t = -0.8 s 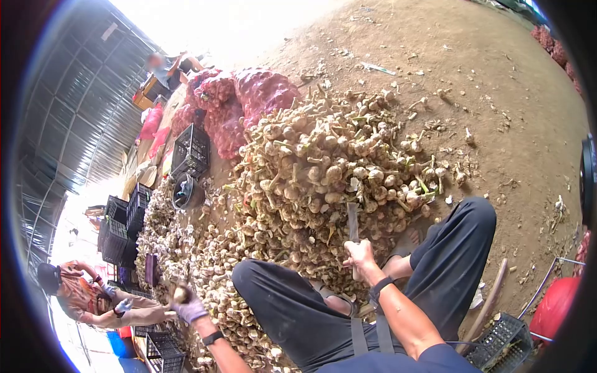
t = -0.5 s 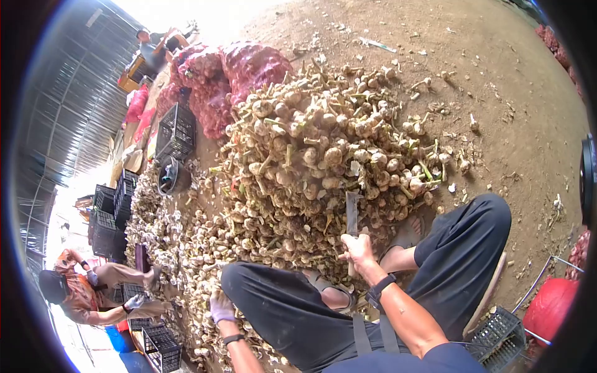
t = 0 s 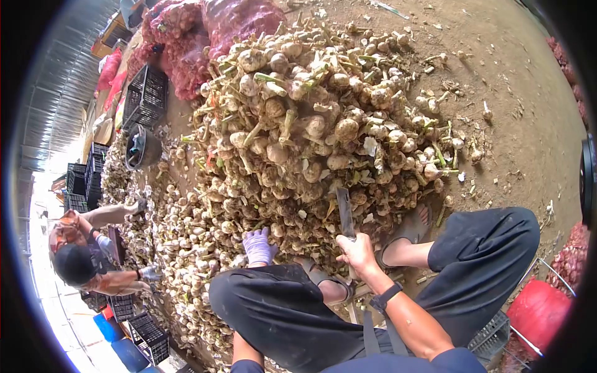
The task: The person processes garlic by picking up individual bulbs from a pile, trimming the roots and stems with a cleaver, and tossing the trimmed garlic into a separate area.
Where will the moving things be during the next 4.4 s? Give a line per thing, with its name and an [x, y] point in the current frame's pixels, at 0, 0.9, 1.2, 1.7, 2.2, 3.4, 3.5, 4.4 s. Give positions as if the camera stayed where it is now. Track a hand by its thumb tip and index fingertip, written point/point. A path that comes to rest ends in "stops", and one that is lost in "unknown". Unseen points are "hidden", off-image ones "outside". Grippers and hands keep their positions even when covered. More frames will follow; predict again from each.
steel cleaver: [346, 220] [322, 237] [324, 302] [336, 283] [351, 270] [354, 280] [357, 273] [409, 231]
garlic bulb: hidden [211, 239] [310, 275] [331, 269] [338, 259] [350, 263] [346, 258] [372, 289]
left hand: [275, 247]/[265, 229] [233, 262]/[212, 217] [328, 293]/[320, 270] [347, 289]/[341, 269] [353, 273]/[344, 254] [370, 275]/[354, 257] [367, 272]/[352, 255] [399, 300]/[373, 256]
right hand: [339, 237]/[343, 249] [332, 262]/[342, 262] [340, 305]/[355, 289] [354, 274]/[363, 267] [358, 274]/[369, 259] [364, 283]/[374, 269] [365, 278]/[375, 266] [384, 259]/[374, 260]

